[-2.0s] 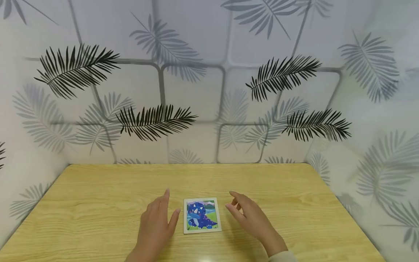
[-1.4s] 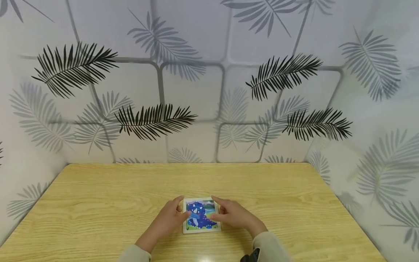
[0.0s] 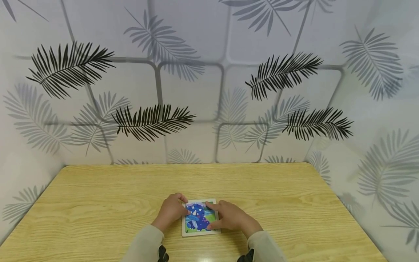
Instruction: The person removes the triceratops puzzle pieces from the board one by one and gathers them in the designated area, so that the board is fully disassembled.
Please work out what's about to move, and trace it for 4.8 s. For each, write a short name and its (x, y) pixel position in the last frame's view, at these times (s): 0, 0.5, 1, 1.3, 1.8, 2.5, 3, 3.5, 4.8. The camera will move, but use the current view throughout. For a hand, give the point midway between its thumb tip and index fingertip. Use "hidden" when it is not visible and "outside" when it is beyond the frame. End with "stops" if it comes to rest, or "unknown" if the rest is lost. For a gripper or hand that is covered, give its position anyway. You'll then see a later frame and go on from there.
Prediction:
purple and blue corner puzzle piece: (190, 207) (190, 206) (189, 206) (189, 206) (180, 207) (155, 210) stops
left hand: (191, 202) (191, 201) (190, 198) (189, 197) (180, 197) (157, 201) (155, 202) (156, 202) (195, 200)

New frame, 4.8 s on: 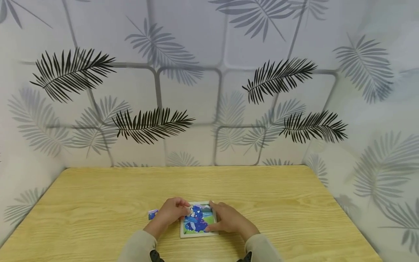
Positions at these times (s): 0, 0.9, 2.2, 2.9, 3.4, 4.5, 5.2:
blue dinosaur head puzzle piece: (197, 209) (197, 209) (197, 208) (196, 207) (180, 202) (169, 211) (169, 211)
left hand: (193, 202) (194, 205) (194, 203) (193, 202) (177, 197) (166, 204) (170, 201)

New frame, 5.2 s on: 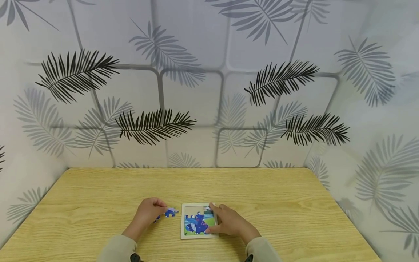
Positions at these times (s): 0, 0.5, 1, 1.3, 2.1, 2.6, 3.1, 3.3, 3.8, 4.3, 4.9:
teal landscape corner puzzle piece: (208, 211) (208, 211) (208, 211) (208, 211) (208, 211) (208, 211) (208, 211) (208, 211) (210, 210) (209, 210) (200, 206)
left hand: (171, 202) (185, 200) (205, 204) (210, 204) (207, 206) (208, 205) (207, 204) (207, 203) (208, 202) (208, 202) (199, 199)

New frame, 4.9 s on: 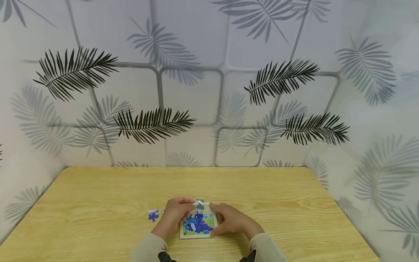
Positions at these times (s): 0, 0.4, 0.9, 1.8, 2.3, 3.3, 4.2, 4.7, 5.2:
teal landscape corner puzzle piece: (200, 205) (181, 216) (157, 228) (149, 233) stops
left hand: (198, 198) (181, 210) (158, 221) (151, 223) (163, 217) (189, 212) stops

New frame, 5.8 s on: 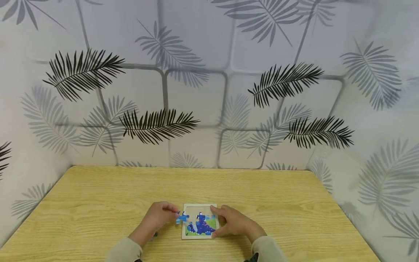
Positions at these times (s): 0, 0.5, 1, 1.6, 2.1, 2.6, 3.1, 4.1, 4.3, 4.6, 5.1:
light blue edge puzzle piece: (182, 218) (171, 225) (169, 227) (171, 229) (171, 229) hidden hidden hidden hidden hidden hidden
left hand: (182, 207) (171, 213) (171, 215) (171, 215) (185, 212) (192, 212) stops
right hand: (212, 213) (211, 212) (212, 212) (212, 212) (212, 213) (212, 213) (212, 212) (203, 211) stops

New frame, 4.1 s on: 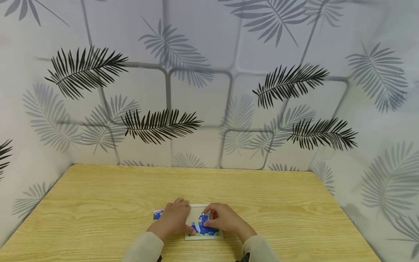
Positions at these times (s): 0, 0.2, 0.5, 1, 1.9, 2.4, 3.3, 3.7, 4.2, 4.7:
dark blue center puzzle piece: (203, 219) (203, 219) (203, 219) (203, 220) (208, 214) (234, 209) (236, 212) (236, 212) (236, 212) hidden
right hand: (205, 212) (205, 212) (205, 212) (205, 212) (211, 202) (235, 199) (238, 201) (238, 200) (234, 200) (219, 207)

